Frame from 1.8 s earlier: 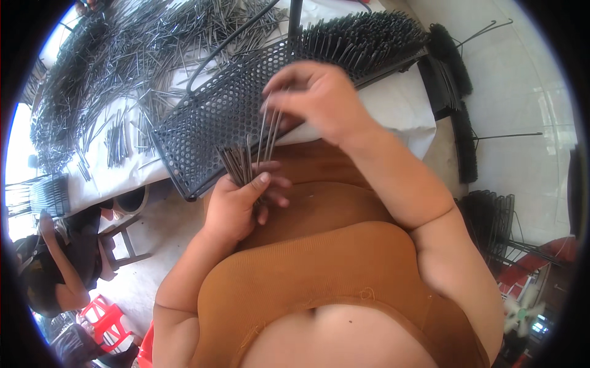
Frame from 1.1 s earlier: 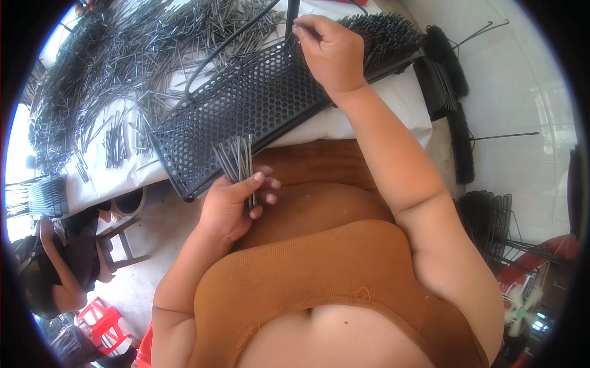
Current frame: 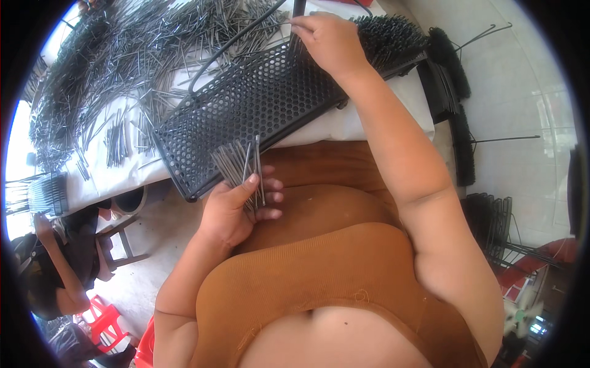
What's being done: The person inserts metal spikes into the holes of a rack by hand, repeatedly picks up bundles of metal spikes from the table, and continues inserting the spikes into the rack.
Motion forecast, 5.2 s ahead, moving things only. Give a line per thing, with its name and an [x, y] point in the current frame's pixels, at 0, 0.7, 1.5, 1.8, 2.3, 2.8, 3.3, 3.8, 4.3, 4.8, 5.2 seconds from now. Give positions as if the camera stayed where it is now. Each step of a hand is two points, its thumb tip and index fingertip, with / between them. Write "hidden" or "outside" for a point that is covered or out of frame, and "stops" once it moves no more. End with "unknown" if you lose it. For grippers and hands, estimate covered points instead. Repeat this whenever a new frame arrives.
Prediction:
bundle of metal spikes: [240, 167] [191, 141] [153, 150] [147, 196] [174, 188] [179, 179] [189, 184] [172, 178] [287, 135] [296, 143] [298, 144]
black perforated metal rack: [280, 98] [280, 98] [280, 98] [298, 83] [298, 75] [326, 75] [320, 71] stops
left hand: [257, 175]/[268, 169] [206, 143]/[212, 143] [184, 143]/[185, 143] [164, 188]/[164, 197] [191, 182]/[186, 192] [202, 178]/[196, 177] [213, 187]/[206, 182] [191, 177]/[187, 172] [294, 146]/[300, 138] [303, 151]/[313, 142] [307, 153]/[316, 145]
right hand: [293, 30]/[294, 22] outside [404, 19]/[413, 5] [381, 73]/[373, 84] [370, 54]/[368, 64] [392, 68]/[394, 78] outside outside [301, 126]/[297, 135] [299, 131]/[292, 132] [300, 136]/[293, 135]

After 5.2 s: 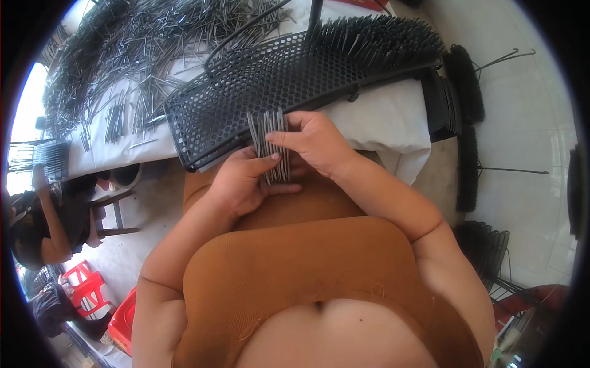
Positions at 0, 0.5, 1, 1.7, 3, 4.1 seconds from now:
bundle of metal spikes: [270, 144] [274, 153] [280, 154] [260, 150] stops
left hand: [277, 153]/[290, 147] [280, 162]/[292, 156] [283, 169]/[294, 162] [280, 167]/[287, 163] stops
right hand: [272, 135]/[267, 134] [281, 134]/[275, 120] [286, 137]/[274, 129] [402, 51]/[398, 41] [359, 38]/[354, 30] [352, 29]/[356, 32]

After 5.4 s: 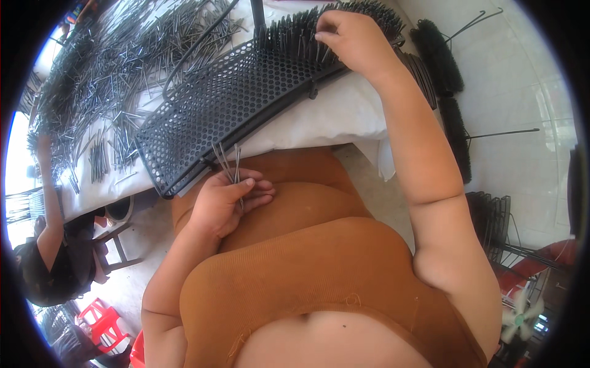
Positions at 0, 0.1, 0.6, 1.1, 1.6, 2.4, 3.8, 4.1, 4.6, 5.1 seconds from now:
bundle of metal spikes: [230, 166] [230, 165] [228, 157] [234, 164] [226, 160] [229, 159] [263, 29] [265, 30] [258, 24] hidden
left hand: [250, 180]/[258, 176] [250, 179]/[257, 175] [233, 166]/[247, 166] [242, 174]/[258, 177] [237, 170]/[249, 173] [238, 169]/[250, 172] [246, 174]/[247, 168] stops
right hand: [318, 37]/[322, 30] [316, 39]/[318, 32] [275, 97]/[272, 78] [236, 155]/[226, 143] [288, 27]/[291, 16] [269, 27]/[267, 17] [260, 30]/[261, 22] [260, 30]/[259, 22] [252, 24]/[246, 17] [248, 32]/[245, 28]

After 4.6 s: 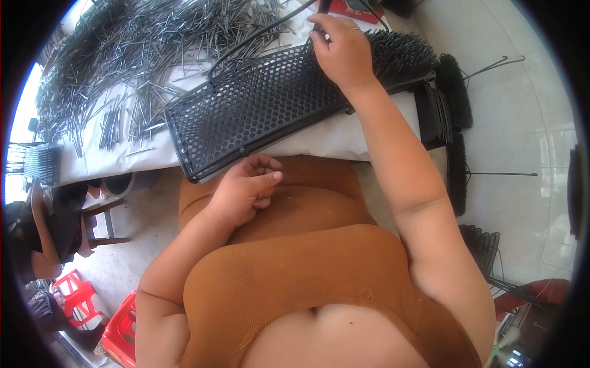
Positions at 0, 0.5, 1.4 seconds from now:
right hand: [314, 31]/[311, 22] [304, 36]/[301, 31] [303, 36]/[305, 31]

